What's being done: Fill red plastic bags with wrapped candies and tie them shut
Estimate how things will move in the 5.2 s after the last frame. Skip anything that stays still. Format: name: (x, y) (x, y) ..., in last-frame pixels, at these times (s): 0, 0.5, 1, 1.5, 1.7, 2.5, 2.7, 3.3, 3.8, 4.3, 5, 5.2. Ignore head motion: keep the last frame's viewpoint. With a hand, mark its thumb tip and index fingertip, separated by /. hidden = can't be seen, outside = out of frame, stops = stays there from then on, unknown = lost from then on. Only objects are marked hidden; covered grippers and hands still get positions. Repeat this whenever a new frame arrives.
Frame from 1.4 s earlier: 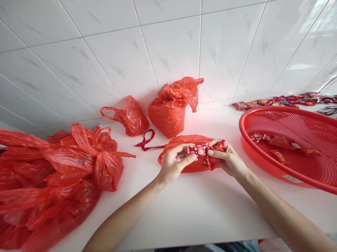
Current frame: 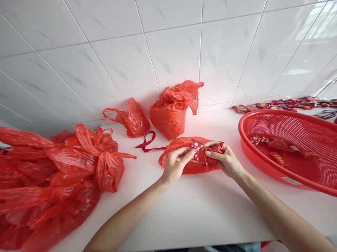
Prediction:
red candy with white polka dots: (196, 150) (194, 150) (197, 157) (195, 153) (196, 154) (195, 159) (195, 160) (196, 162) stops
red candy packet with bride and groom picture: (215, 153) (214, 154) (217, 153) (215, 156) (214, 157) (213, 162) (212, 163) (214, 166) stops
small red and gold candy: hidden hidden hidden hidden hidden (203, 171) (203, 172) (205, 176) stops
left hand: (196, 151)/(198, 155) (200, 155)/(200, 154) (196, 153)/(194, 159) (193, 152)/(192, 160) (197, 155)/(197, 154) (197, 153)/(194, 165) (195, 150)/(195, 163) (196, 151)/(193, 167) (196, 152)/(193, 170) stops
right hand: (205, 153)/(205, 148) (204, 152)/(207, 150) (206, 152)/(210, 151) (205, 156)/(207, 153) (204, 156)/(206, 156) (204, 160)/(208, 160) (204, 161)/(207, 161) (206, 164)/(207, 162) stops

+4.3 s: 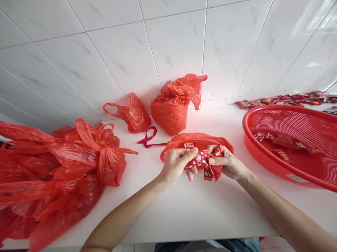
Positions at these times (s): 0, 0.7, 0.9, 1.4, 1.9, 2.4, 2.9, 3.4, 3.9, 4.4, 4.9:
left hand: (198, 147)/(194, 166) (199, 147)/(194, 166) (200, 147)/(194, 165) (200, 147)/(195, 164) (199, 147)/(197, 164) (198, 147)/(198, 163) (199, 147)/(198, 163) (198, 148)/(198, 163) (198, 146)/(196, 165) (204, 155)/(204, 161) (204, 155)/(208, 157)

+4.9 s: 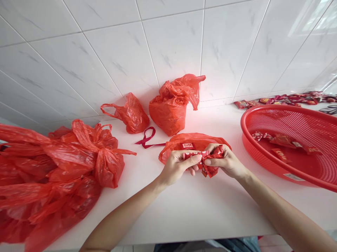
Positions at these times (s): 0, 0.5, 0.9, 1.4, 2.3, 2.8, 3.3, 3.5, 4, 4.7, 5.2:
red candy with white polka dots: (194, 155) (193, 158) (194, 158) (197, 160) (197, 160) (197, 160) (196, 156) (193, 159) (189, 166) (191, 180) (188, 169)
red candy packet with bride and groom picture: (213, 161) (212, 159) (213, 159) (213, 159) (214, 158) (213, 158) (214, 151) (213, 150) (216, 150) (215, 160) (211, 167)
small red and gold candy: (205, 172) hidden hidden hidden hidden hidden hidden hidden (202, 149) (200, 155) (196, 150)
left hand: (202, 156)/(206, 157) (204, 159)/(198, 170) (203, 158)/(201, 168) (199, 150)/(199, 166) (198, 148)/(198, 165) (198, 149)/(195, 166) (195, 146)/(192, 161) (193, 148)/(195, 151) (197, 149)/(194, 160) (205, 163)/(201, 168) (196, 149)/(200, 151)
right hand: (204, 162)/(208, 159) (204, 158)/(206, 156) (205, 157)/(208, 157) (206, 156)/(209, 156) (206, 154)/(210, 155) (205, 154)/(209, 155) (207, 143)/(208, 148) (210, 138)/(207, 147) (215, 137)/(207, 141) (205, 147)/(206, 152) (198, 160)/(202, 159)

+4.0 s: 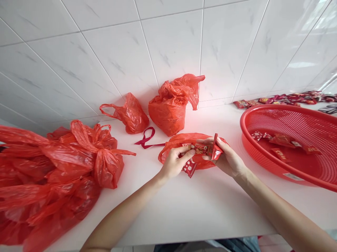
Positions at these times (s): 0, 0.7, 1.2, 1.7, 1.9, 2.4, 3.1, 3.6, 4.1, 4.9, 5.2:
red candy with white polka dots: (189, 167) (190, 180) (187, 170) (186, 172) stops
red candy packet with bride and groom picture: (215, 150) (214, 160) (210, 167) (215, 165) (214, 165) (214, 167) (217, 165) stops
small red and gold candy: (201, 149) (200, 155) (196, 150) (197, 155) (197, 155) (197, 156) (199, 153) stops
left hand: (196, 150)/(194, 160) (205, 163)/(200, 168) (195, 149)/(199, 151) (199, 152)/(198, 160) (198, 150)/(198, 158) (194, 148)/(193, 162) (199, 153)/(199, 155) (199, 154)/(201, 155) (199, 155)/(199, 149) (197, 153)/(197, 146) (198, 153)/(197, 147)
right hand: (214, 137)/(207, 142) (205, 147)/(206, 152) (198, 160)/(202, 159) (204, 154)/(208, 158) (203, 155)/(207, 158) (201, 158)/(208, 162) (205, 152)/(213, 158) (206, 152)/(211, 157) stops

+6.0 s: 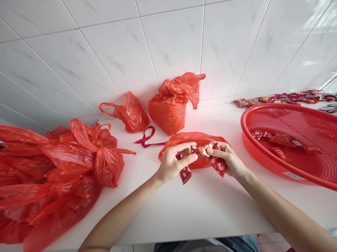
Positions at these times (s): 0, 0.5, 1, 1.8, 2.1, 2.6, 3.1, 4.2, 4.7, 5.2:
red candy with white polka dots: (185, 173) (182, 164) (186, 162) (197, 152) (197, 153) (198, 155) (198, 153) (188, 152) hidden hidden
red candy packet with bride and groom picture: (218, 163) (215, 160) (207, 173) (213, 164) (213, 164) (215, 164) (216, 163) (203, 147) (200, 144) (197, 142)
left hand: (198, 154)/(197, 145) (189, 143)/(188, 139) (186, 141)/(189, 142) (194, 147)/(197, 147) (196, 149)/(200, 149) (197, 149)/(201, 150) (202, 155)/(203, 151) (201, 155)/(202, 152) (199, 151)/(200, 150) (192, 146)/(194, 146)
right hand: (206, 150)/(212, 154) (204, 144)/(209, 151) (191, 168)/(196, 167) (201, 151)/(205, 155) (201, 152)/(203, 155) (204, 151)/(205, 154) (205, 149)/(207, 153) (205, 147)/(201, 141) (202, 148)/(199, 146) (202, 150)/(197, 146)

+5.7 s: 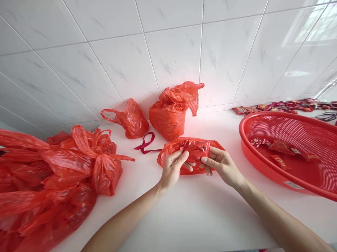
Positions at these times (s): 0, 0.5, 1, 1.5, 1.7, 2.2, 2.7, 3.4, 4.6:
red candy packet with bride and groom picture: (196, 150) (199, 151) (198, 165) (206, 160) (207, 166) (194, 158) (192, 165) (194, 169) (198, 159)
left hand: (190, 151)/(196, 154) (192, 166)/(200, 157) (191, 155)/(194, 158) (200, 165)/(200, 168) (206, 178)/(205, 178) (195, 162)/(197, 164) (190, 157)/(187, 168) (191, 158)/(194, 157) (195, 165)/(197, 167)
right hand: (202, 158)/(196, 154) (200, 165)/(193, 155) (198, 162)/(199, 166) (209, 147)/(209, 152) (205, 151)/(207, 157) (197, 165)/(194, 162) (194, 176)/(193, 170) (193, 175)/(198, 174) (201, 153)/(203, 161)

